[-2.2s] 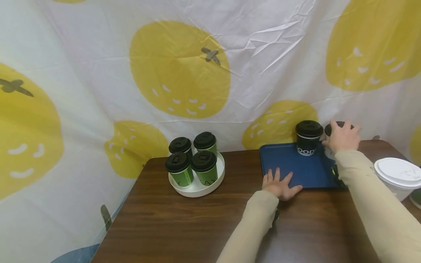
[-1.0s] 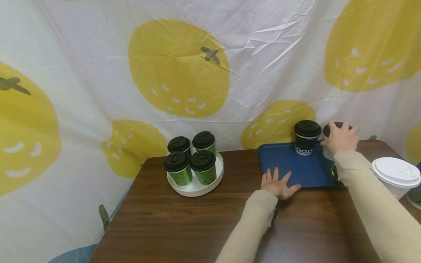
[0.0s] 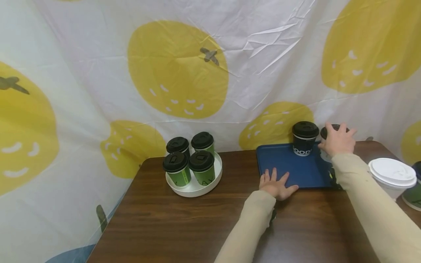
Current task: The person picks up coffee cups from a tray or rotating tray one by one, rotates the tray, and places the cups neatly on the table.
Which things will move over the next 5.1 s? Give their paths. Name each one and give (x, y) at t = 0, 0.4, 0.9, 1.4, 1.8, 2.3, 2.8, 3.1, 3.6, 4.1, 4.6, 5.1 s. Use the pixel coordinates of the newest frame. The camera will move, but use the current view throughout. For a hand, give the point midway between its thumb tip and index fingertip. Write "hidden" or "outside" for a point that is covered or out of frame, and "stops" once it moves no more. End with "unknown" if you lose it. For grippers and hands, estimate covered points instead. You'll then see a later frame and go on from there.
white coffee cup with black lid: (329, 143) (329, 143) (329, 144) (329, 144) (329, 145) (330, 147) (331, 149) (330, 152) (332, 156) (343, 170) (347, 177) (349, 183)
right hand: (312, 134) (312, 134) (311, 135) (311, 135) (311, 136) (310, 137) (309, 138) (309, 141) (312, 144) (321, 156) (325, 163) (326, 168)

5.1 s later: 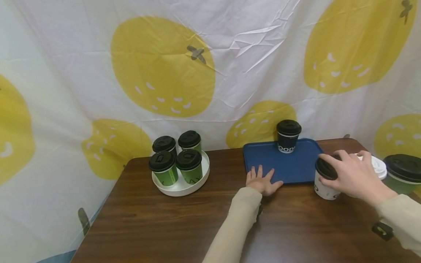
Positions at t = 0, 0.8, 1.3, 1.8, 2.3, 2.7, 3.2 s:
right hand: (308, 165) (306, 167) (307, 166) (294, 168) (259, 152) (267, 131) unknown

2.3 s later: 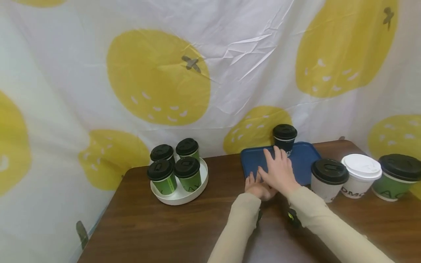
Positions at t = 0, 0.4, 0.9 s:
right hand: (256, 156) (263, 134) unknown

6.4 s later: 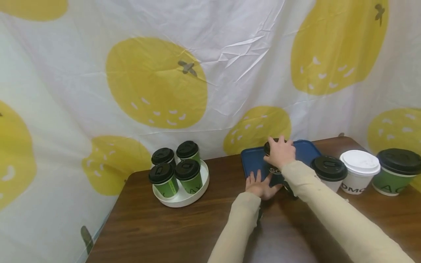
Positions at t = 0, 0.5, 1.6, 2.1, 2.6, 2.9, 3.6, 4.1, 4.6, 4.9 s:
black coffee cup with white lettering: (277, 156) (282, 160) (292, 174) (294, 177) (295, 180) stops
right hand: (259, 146) (264, 149) (272, 162) (274, 165) (274, 169) stops

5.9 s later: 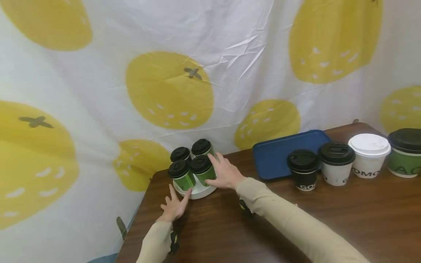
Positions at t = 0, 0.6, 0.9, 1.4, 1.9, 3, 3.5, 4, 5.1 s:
green coffee cup with black lid: (203, 170) (203, 171) (202, 171) (201, 170) (204, 164) (228, 172) (241, 179) (253, 184) (263, 187)
right hand: (204, 165) (197, 163) (196, 162) (195, 162) (198, 156) (219, 164) (232, 171) (243, 176) (253, 179)

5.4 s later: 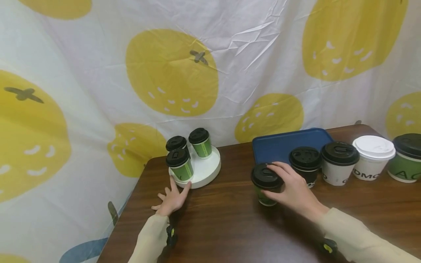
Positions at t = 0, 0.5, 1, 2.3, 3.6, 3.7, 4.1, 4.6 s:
green coffee cup with black lid: (267, 185) (273, 186) (279, 188) (300, 190) (328, 192) (331, 191) (342, 190) (359, 189)
right hand: (258, 175) (264, 177) (269, 179) (289, 180) (314, 182) (317, 182) (328, 181) (343, 180)

